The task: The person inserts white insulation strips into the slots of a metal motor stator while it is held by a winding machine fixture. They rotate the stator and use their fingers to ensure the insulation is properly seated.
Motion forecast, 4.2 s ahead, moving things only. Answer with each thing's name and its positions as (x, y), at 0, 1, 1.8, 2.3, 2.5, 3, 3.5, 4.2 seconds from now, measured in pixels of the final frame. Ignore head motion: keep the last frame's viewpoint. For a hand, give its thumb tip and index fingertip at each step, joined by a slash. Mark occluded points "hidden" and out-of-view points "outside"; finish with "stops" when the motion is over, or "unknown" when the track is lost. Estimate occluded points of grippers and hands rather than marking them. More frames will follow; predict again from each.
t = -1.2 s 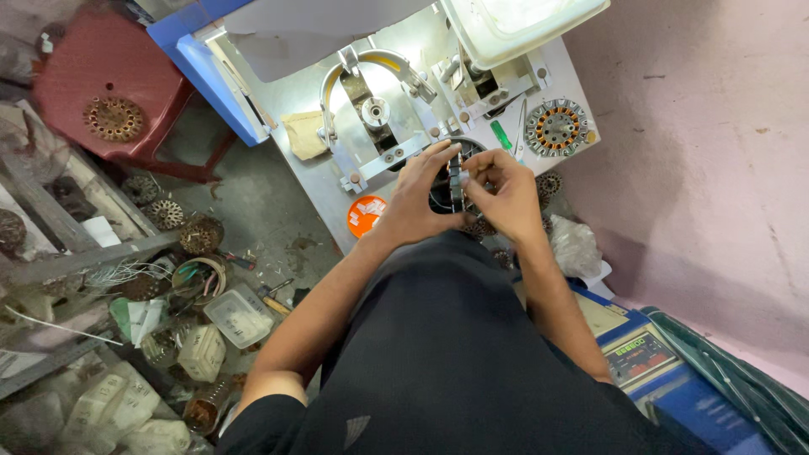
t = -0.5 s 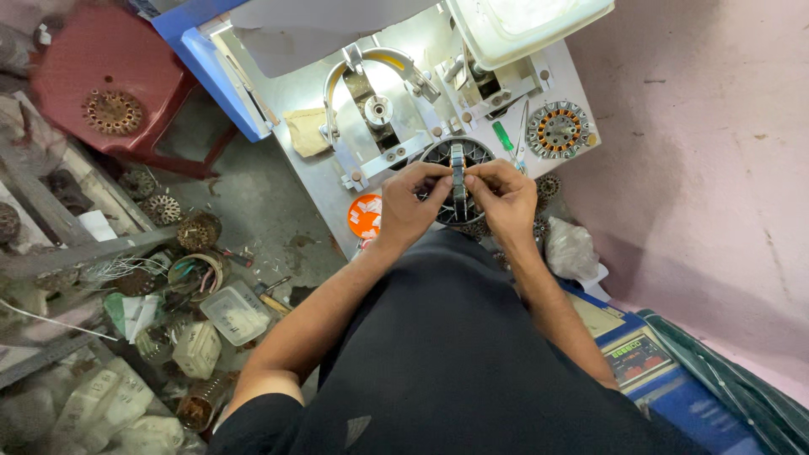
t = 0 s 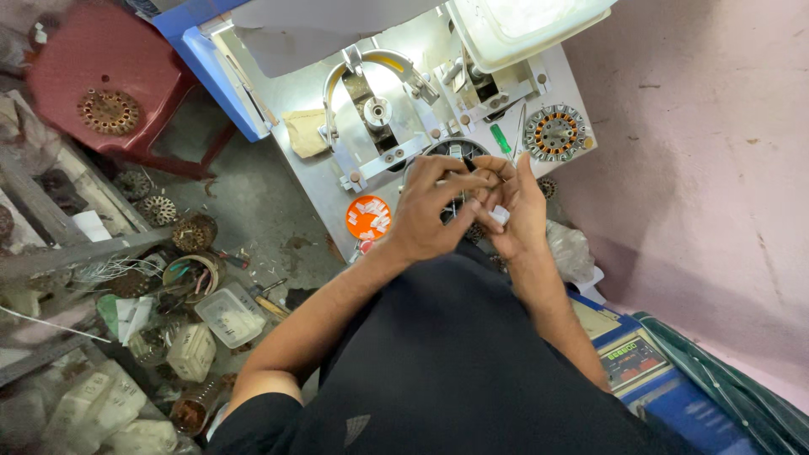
white insulation strip: (499, 215) hidden (474, 197) (470, 166) hidden hidden hidden hidden
left hand: (474, 205)/(479, 186) (473, 198)/(472, 190) (462, 206)/(466, 196) (472, 220)/(462, 141) (472, 222)/(455, 150) (470, 229)/(455, 149) (467, 226)/(454, 149) (479, 227)/(464, 149)
right hand: (531, 154)/(481, 164) (506, 187)/(493, 180) (479, 201)/(480, 189) (478, 165)/(478, 154) (474, 177)/(473, 168) (467, 179)/(471, 170) (468, 182)/(467, 174) (475, 180)/(475, 174)

